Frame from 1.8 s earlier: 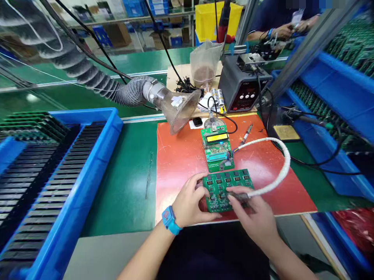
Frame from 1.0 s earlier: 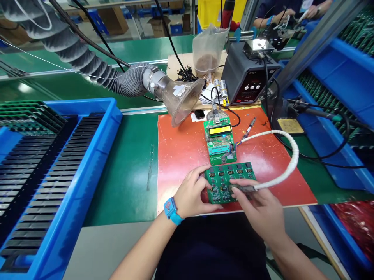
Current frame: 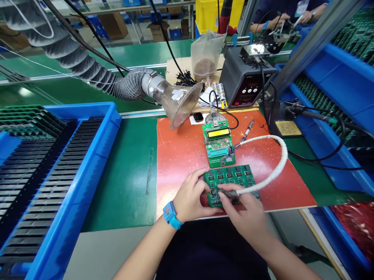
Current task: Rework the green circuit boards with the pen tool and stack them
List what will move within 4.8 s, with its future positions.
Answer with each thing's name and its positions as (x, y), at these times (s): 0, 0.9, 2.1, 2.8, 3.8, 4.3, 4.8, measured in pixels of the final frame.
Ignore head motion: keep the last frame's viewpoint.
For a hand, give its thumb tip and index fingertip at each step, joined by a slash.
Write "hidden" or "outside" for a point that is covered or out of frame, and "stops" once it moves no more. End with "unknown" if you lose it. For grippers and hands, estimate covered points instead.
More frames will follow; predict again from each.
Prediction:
left hand: (222, 212)/(210, 192) (222, 211)/(211, 192) (222, 211)/(210, 193) (220, 209)/(210, 193) (221, 212)/(210, 193) (221, 211)/(210, 193) (221, 210)/(215, 179)

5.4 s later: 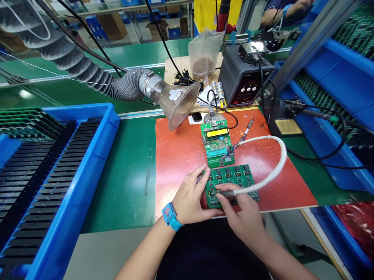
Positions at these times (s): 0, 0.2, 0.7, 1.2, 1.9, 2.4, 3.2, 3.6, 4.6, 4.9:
pen tool with white wrapped cable: (230, 193) (230, 193) (231, 193) (251, 195) (270, 184) (269, 185) stops
green circuit board panel: (230, 185) (230, 185) (230, 186) (228, 188) (178, 167) stops
left hand: (222, 213)/(211, 169) (223, 214)/(212, 169) (222, 211)/(212, 168) (220, 215)/(210, 171) (221, 224)/(214, 190) (215, 207)/(215, 188) (216, 208)/(214, 188) (215, 207)/(215, 186) (229, 206)/(237, 182) (232, 205)/(236, 182)
right hand: (221, 194)/(219, 189) (220, 194)/(218, 188) (221, 195)/(219, 189) (239, 195)/(238, 187) (260, 184)/(258, 175) (259, 186)/(257, 177) (255, 187)/(255, 180) stops

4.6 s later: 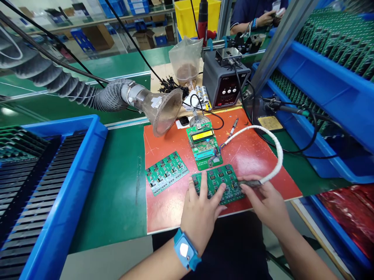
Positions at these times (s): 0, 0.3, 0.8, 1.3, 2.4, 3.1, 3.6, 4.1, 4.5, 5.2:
pen tool with white wrapped cable: (252, 183) (253, 183) (254, 184) (254, 183) (242, 186) stops
left hand: (221, 207)/(225, 182) (223, 206)/(224, 183) (218, 208)/(216, 187) (219, 208)/(214, 188) (218, 208)/(213, 190) (211, 213)/(201, 191) (210, 212)/(207, 192) (210, 214)/(201, 197) (210, 213)/(199, 200) (209, 213)/(198, 199)
right hand: (243, 185)/(241, 179) (243, 185)/(242, 179) (242, 185)/(242, 179) (243, 185)/(242, 179) (233, 188)/(232, 182) stops

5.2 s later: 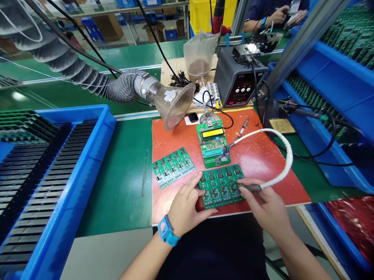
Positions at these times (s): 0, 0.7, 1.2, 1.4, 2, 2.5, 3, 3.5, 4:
pen tool with white wrapped cable: (253, 187) (258, 188) (245, 189) stops
left hand: (214, 210)/(205, 195) (215, 209)/(207, 193) (214, 208)/(207, 193) (214, 208)/(207, 193) (215, 208)/(206, 192) (215, 208)/(205, 187) (214, 209)/(206, 195) stops
right hand: (242, 188)/(241, 183) (244, 189)/(243, 182) (236, 190)/(233, 185) stops

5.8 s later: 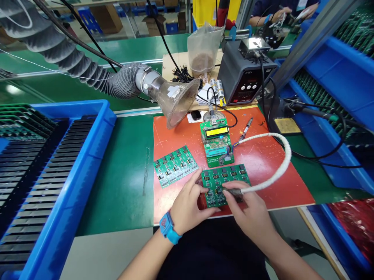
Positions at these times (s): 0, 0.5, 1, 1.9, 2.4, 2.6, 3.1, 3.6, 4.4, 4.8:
pen tool with white wrapped cable: (236, 191) (236, 191) (237, 191) (237, 191) (238, 191) (238, 191) (240, 192) (240, 193) (228, 194) (229, 194)
right hand: (227, 192)/(225, 188) (228, 191)/(225, 188) (228, 191)/(225, 189) (228, 190)/(226, 189) (228, 190)/(226, 189) (228, 191)/(227, 189) (229, 191)/(227, 189) (227, 193)/(225, 189) (218, 193)/(216, 190) (218, 193)/(217, 191)

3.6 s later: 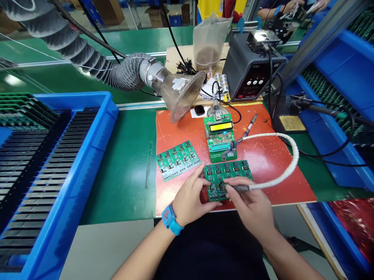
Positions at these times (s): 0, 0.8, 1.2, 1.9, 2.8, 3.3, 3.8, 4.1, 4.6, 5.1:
pen tool with white wrapped cable: (243, 187) (231, 188) (231, 188) (231, 188) (231, 188) (231, 188) (231, 188) (241, 190) (270, 179) (271, 181)
green circuit board panel: (228, 181) (229, 181) (229, 181) (229, 181) (228, 181) (229, 180) (230, 182) (230, 182) (176, 161) (178, 161)
left hand: (219, 204)/(211, 187) (217, 201)/(211, 187) (218, 202)/(210, 186) (218, 202)/(211, 188) (219, 202)/(209, 186) (216, 203)/(210, 166) (219, 203)/(209, 162) (222, 202)/(214, 161) (171, 179)/(157, 153) (216, 203)/(219, 184)
right hand: (229, 187)/(228, 184) (221, 187)/(219, 184) (221, 187)/(219, 185) (221, 187)/(220, 185) (220, 187)/(219, 185) (221, 186)/(220, 186) (221, 186)/(219, 185) (230, 190)/(228, 184) (261, 178)/(258, 170) (261, 180)/(258, 173)

